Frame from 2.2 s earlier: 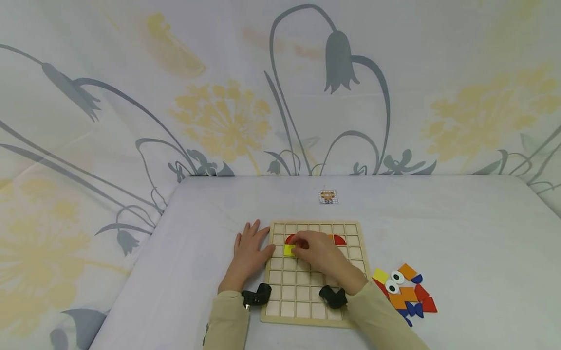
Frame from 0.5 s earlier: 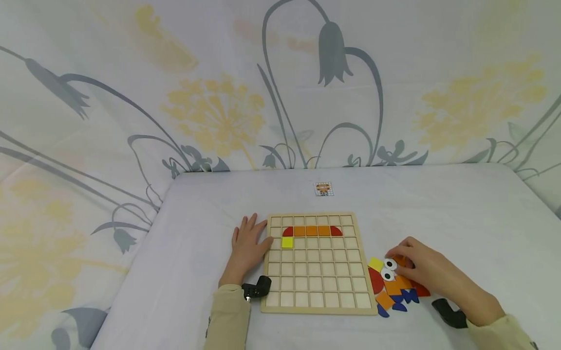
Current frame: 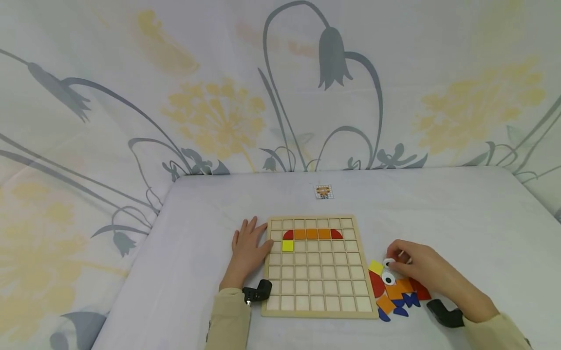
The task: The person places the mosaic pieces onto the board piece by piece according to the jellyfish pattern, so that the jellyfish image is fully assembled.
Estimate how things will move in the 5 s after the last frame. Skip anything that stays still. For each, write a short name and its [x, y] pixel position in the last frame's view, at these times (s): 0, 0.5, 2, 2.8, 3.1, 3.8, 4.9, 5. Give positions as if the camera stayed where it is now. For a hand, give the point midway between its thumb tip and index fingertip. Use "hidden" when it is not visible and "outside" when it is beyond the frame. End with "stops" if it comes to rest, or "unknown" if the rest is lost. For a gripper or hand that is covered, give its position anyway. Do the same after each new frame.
white round eye piece: [388, 263] [354, 245] [302, 241] [299, 246] stops
right hand: [388, 260] [355, 242] [305, 237] [304, 243] [304, 243] [306, 240] [377, 258] [381, 262]

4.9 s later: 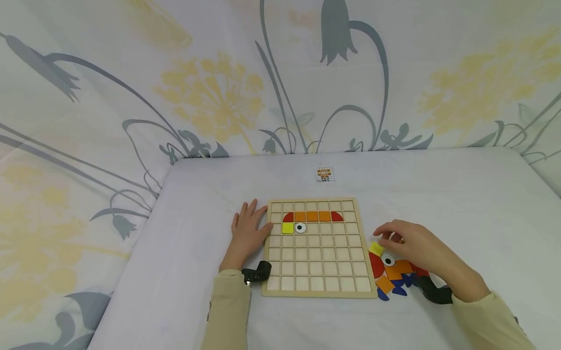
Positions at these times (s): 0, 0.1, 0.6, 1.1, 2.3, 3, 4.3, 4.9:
white round eye piece: [388, 260] [388, 260] [388, 258] [390, 257] [338, 224] [328, 226] stops
right hand: [377, 240] [381, 244] [386, 257] [387, 255] [337, 221] [329, 223] [344, 221] [369, 234]

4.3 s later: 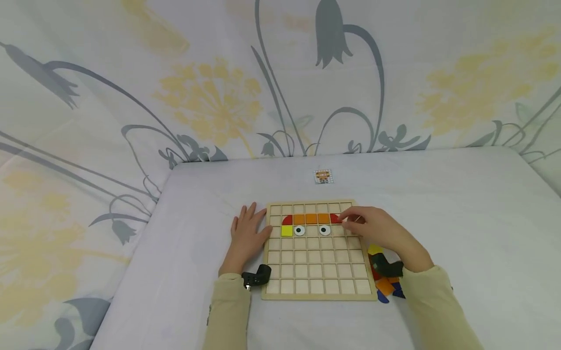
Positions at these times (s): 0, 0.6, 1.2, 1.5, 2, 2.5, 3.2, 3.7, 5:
yellow square tile: [374, 250] [374, 250] [375, 250] [373, 247] [371, 240] [370, 235] [352, 229] [340, 226] [338, 230]
right hand: [343, 223] [368, 236] [372, 249] [372, 248] [371, 241] [371, 235] [354, 226] [343, 223] [348, 220]

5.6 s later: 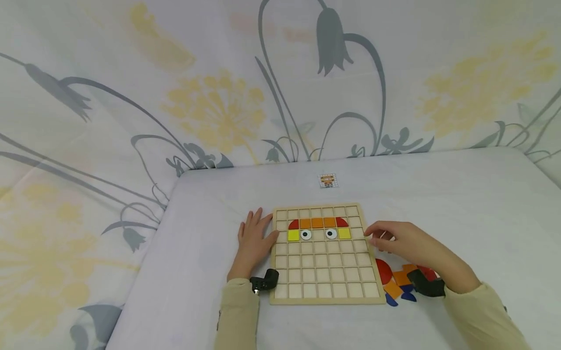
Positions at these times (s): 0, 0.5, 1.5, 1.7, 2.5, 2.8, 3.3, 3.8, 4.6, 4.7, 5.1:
red quarter-circle tile: [430, 275] [430, 275] [427, 276] [426, 275] [411, 262] [370, 252] [317, 245] [295, 246] stops
right hand: [368, 238] [400, 244] [425, 275] [427, 276] [404, 266] [368, 255] [319, 246] [297, 248] stops

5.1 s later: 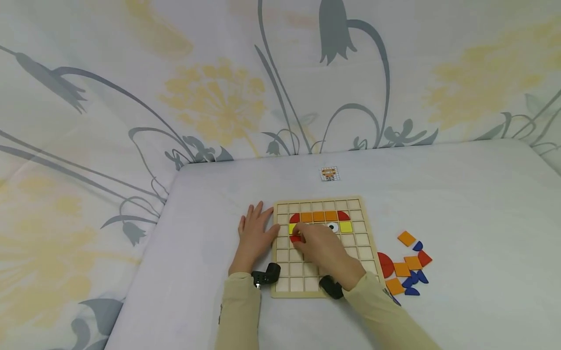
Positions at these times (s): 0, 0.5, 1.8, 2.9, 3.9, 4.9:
orange square tile: [406, 238] [406, 238] hidden [400, 232] [365, 239] [323, 236]
right hand: [295, 239] [295, 241] [373, 227] [397, 237] [363, 233] [323, 232]

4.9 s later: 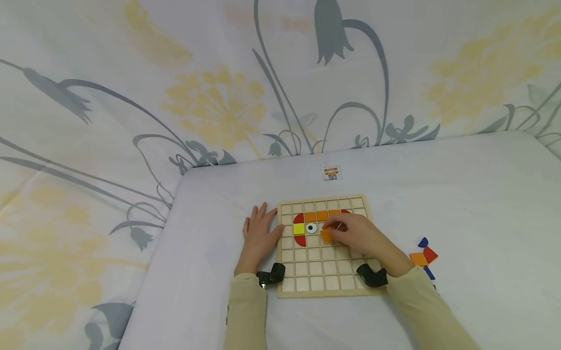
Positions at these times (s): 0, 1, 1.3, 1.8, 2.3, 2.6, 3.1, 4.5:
orange square tile: [327, 235] [312, 240] stops
orange square tile: [418, 259] [418, 259] [418, 259] [418, 259] [418, 259] [418, 259] [419, 259] [374, 239]
right hand: [327, 231] [315, 239] [314, 239] [324, 231] [360, 235] [389, 244] [417, 262] [367, 237]

